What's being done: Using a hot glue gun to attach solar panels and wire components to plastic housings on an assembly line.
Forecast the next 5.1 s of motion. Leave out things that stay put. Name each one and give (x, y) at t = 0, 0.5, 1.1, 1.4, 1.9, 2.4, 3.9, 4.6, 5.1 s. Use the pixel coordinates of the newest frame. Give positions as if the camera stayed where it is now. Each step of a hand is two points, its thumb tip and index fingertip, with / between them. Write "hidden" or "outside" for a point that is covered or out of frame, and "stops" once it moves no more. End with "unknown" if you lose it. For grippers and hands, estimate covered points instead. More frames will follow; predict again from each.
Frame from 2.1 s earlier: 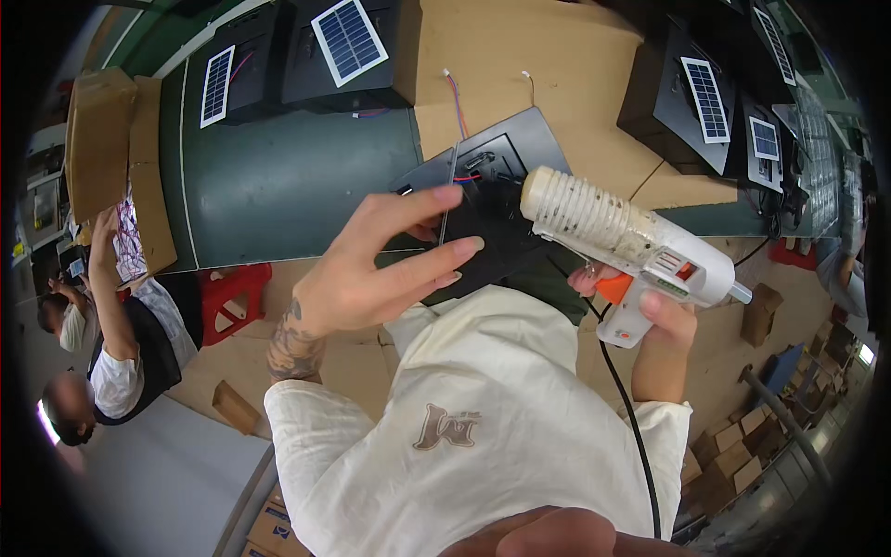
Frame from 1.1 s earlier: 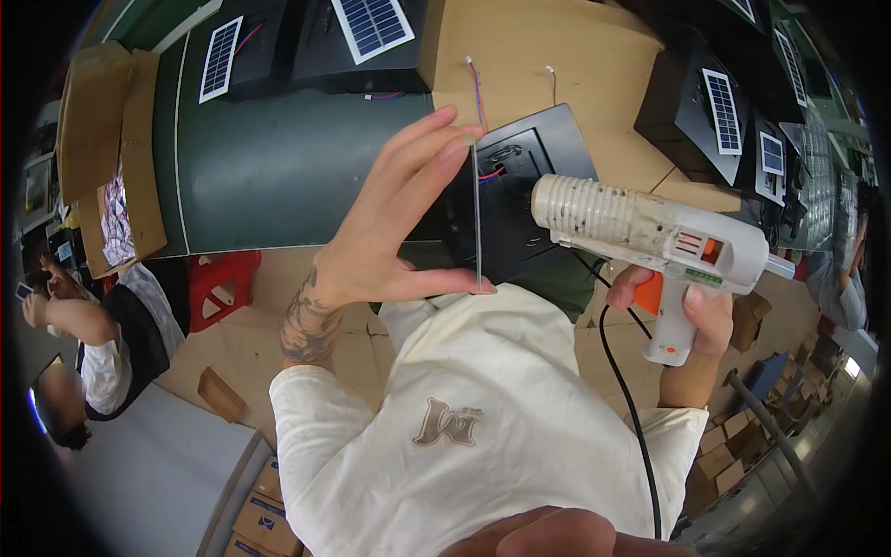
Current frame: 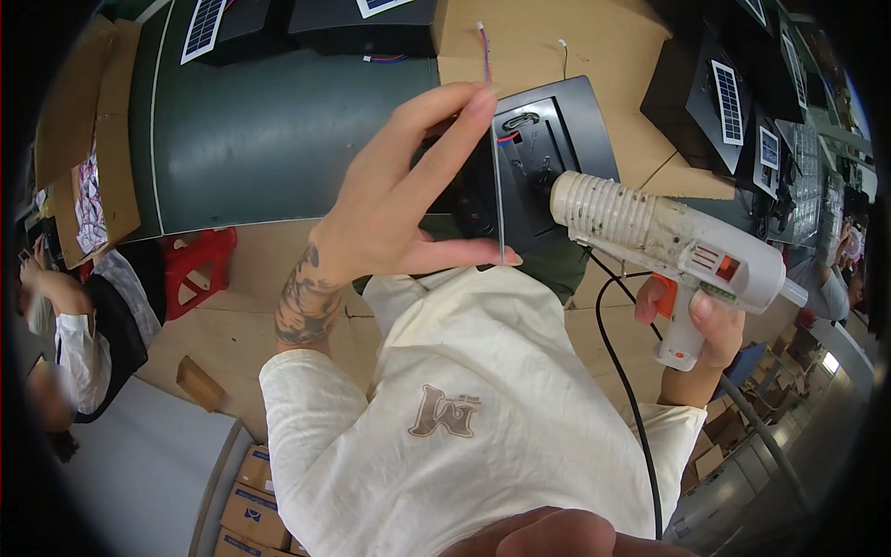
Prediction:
white hot glue gun: (671, 245) (676, 271) (714, 240) (704, 233) (700, 246) (703, 264) (661, 252) (669, 257) (677, 263)
black plastic housing: (532, 167) (532, 167) (532, 167) (532, 167) (532, 167) (532, 167) (532, 167) (534, 173) (545, 180)
small white-edged solar panel: (497, 184) (506, 187) (515, 186) (515, 188) (513, 190) (516, 184) (517, 169) (505, 181) (508, 182)
left hand: (500, 255)/(495, 99) (507, 250)/(508, 101) (518, 255)/(512, 101) (519, 250)/(522, 107) (518, 250)/(517, 104) (521, 244)/(517, 104) (509, 270)/(532, 164) (489, 256)/(541, 189) (495, 262)/(540, 193)
right hand: (702, 297)/(676, 240) (677, 342)/(672, 269) (724, 319)/(717, 229) (711, 303)/(708, 229) (700, 318)/(704, 242) (691, 336)/(705, 259) (687, 292)/(651, 264) (686, 294)/(658, 288) (686, 301)/(663, 298)

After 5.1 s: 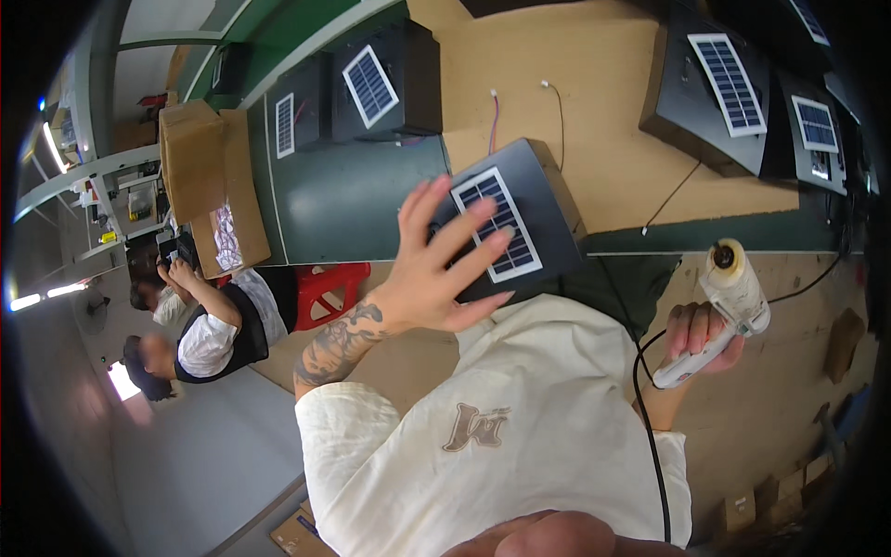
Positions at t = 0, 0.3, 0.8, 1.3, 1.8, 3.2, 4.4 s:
white hot glue gun: (732, 295) (739, 289) (757, 312) (697, 278) (667, 235) (661, 282) (702, 274)
black plastic housing: (508, 223) (503, 222) (473, 159) (539, 147) (543, 160) (540, 165) outside
left hand: (503, 293)/(510, 234) (488, 297)/(506, 242) (408, 212)/(442, 148) (440, 149)/(513, 133) (446, 173)/(509, 148) (458, 210)/(512, 169) outside
right hand: (741, 342)/(712, 337) (741, 335)/(715, 329) (739, 358)/(722, 315) (719, 363)/(692, 255) (659, 286)/(657, 229) (631, 324)/(638, 279) (720, 306)/(668, 262)

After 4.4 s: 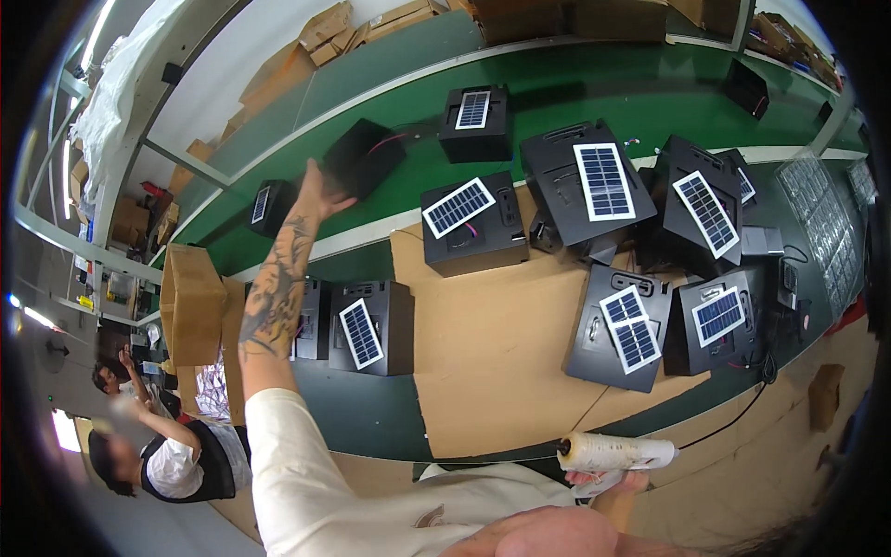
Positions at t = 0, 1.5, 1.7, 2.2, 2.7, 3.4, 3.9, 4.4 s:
white hot glue gun: (620, 454) (604, 504) (604, 493) (605, 488) (584, 464) (573, 468) (562, 421) (593, 472)
black plastic housing: (476, 125) (474, 422) (476, 423) (473, 427) (473, 427) (473, 429) (450, 420) (451, 426)
small white-edged solar panel: (473, 110) (476, 435) (476, 439) (459, 452) (436, 436) (460, 400) (429, 432) (431, 407)
left hand: (317, 156)/(333, 166) (453, 483)/(473, 423) (440, 486)/(486, 444) (444, 493)/(475, 457) (437, 489)/(430, 436) (443, 454)/(452, 420) (443, 472)/(408, 431) (403, 469)/(421, 416)
right hand: (636, 473)/(590, 452) (621, 526)/(578, 508) (620, 520)/(578, 512) (620, 516)/(587, 511) (615, 501)/(580, 478) (596, 500)/(555, 508) (580, 459)/(538, 450) (607, 510)/(580, 490)

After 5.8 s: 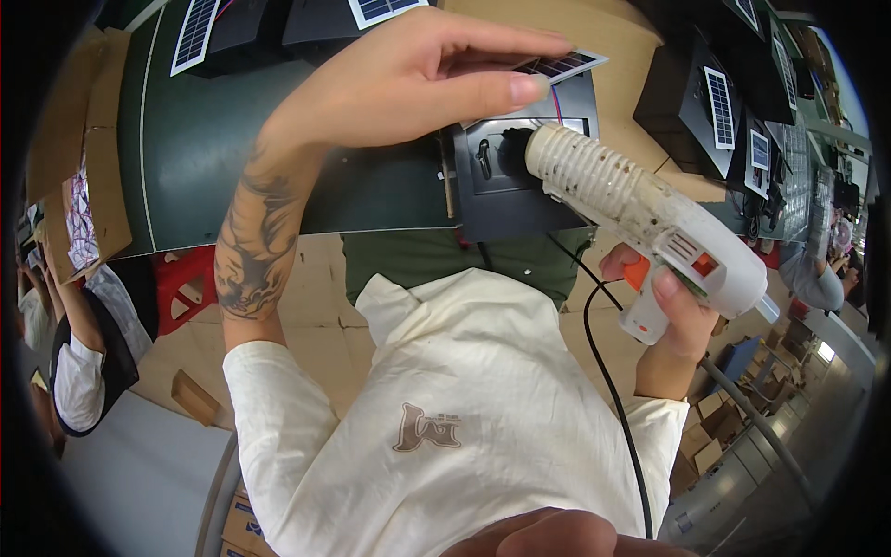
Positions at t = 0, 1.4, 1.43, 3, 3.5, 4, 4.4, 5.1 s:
white hot glue gun: (647, 223) (724, 203) (740, 214) (699, 209) (705, 194) (730, 280) (662, 262) (659, 285)
small white-edged solar panel: (560, 65) (494, 95) (502, 90) (485, 128) (528, 54) (551, 134) (539, 147) (496, 150)
left hand: (532, 89)/(565, 52) (533, 79)/(578, 31) (535, 74)/(569, 32) (497, 91)/(584, 21) (482, 71)/(505, 33) (521, 171)/(580, 112) (498, 180)/(563, 143) (481, 257)/(523, 175)
right hand: (656, 286)/(646, 207) (737, 272)/(727, 184) (751, 283)/(739, 191) (721, 276)/(715, 232) (717, 278)/(713, 204) (741, 331)/(710, 298) (681, 306)/(652, 282) (675, 323)/(656, 281)

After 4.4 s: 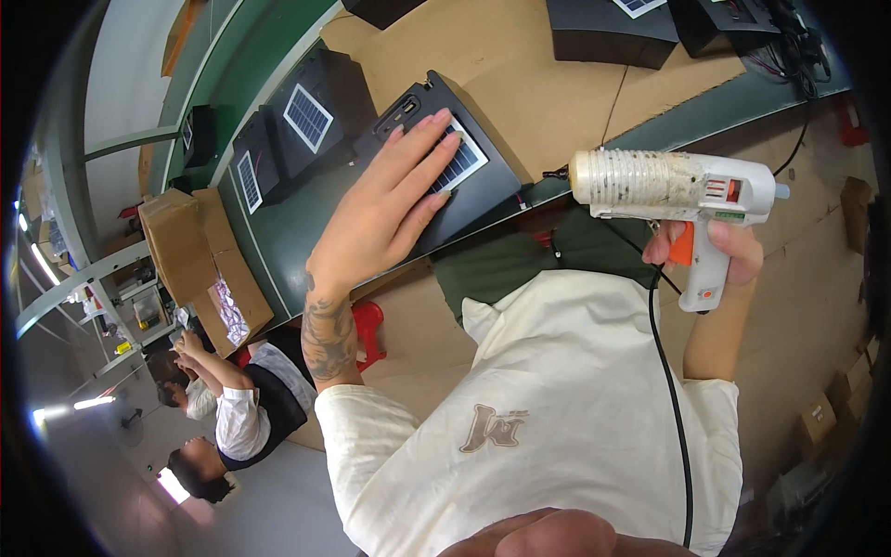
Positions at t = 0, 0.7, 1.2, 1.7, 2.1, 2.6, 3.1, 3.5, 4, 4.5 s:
white hot glue gun: (675, 188) (704, 217) (699, 194) (703, 203) (696, 120) (647, 150) (700, 204) (590, 131) (581, 131) (594, 135)
black plastic housing: (443, 164) (443, 164) (443, 164) (480, 167) (449, 144) (444, 138) (440, 130) (442, 132) (429, 135) (421, 141)
left hand: (437, 197)/(461, 142) (473, 259)/(461, 182) (412, 256)/(461, 188) (437, 230)/(484, 129) (349, 139)/(411, 111) (346, 143)/(401, 107) (342, 142)/(390, 100) (361, 141)/(403, 111) (353, 148)/(399, 120) (342, 154)/(382, 123)
right hand: (722, 233)/(680, 217) (742, 258)/(698, 213) (736, 241)/(691, 206) (733, 259)/(694, 226) (721, 227)/(686, 196) (668, 239)/(625, 214) (708, 289)/(659, 181) (615, 205)/(574, 135) (592, 202)/(576, 152) (605, 206)/(595, 149)

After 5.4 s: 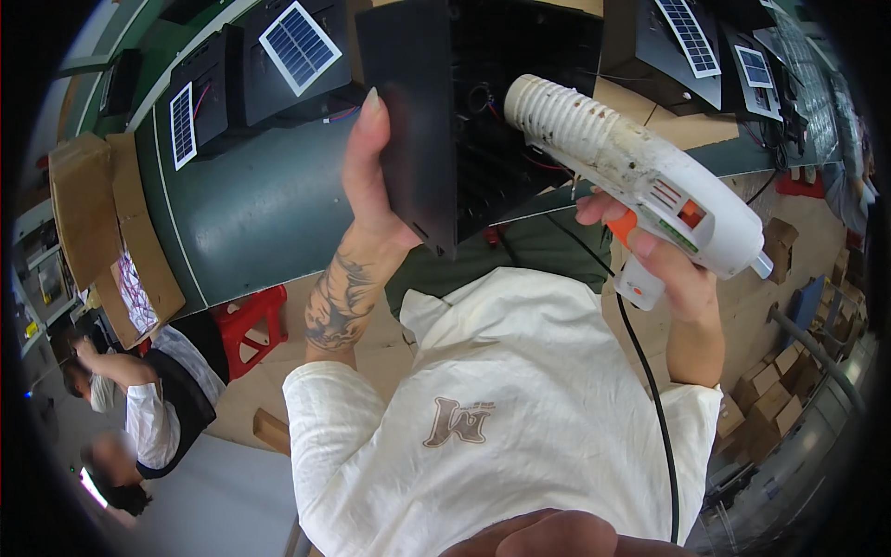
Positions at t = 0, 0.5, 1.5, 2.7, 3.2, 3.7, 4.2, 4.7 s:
white hot glue gun: (640, 174) (711, 299) (724, 249) (720, 255) (710, 250) (712, 251) (690, 238) (714, 253)
black plastic housing: (476, 118) (255, 94) hidden hidden hidden hidden hidden hidden
black housing with solar panel: (158, 3) (158, 3) (158, 3) (158, 3) outside outside (221, 85) (232, 143)
black housing with solar panel: (118, 84) (118, 84) (118, 84) (118, 84) (118, 84) (118, 84) (118, 84) (172, 20)
left hand: (352, 105)/(412, 74) (167, 171)/(209, 88) unknown
right hand: (640, 245)/(617, 171) (691, 352)/(683, 287) (713, 285)/(703, 264) (708, 292)/(698, 274) (695, 289)/(682, 270) (715, 284)/(699, 267) (687, 283)/(667, 270) (707, 302)/(687, 293)

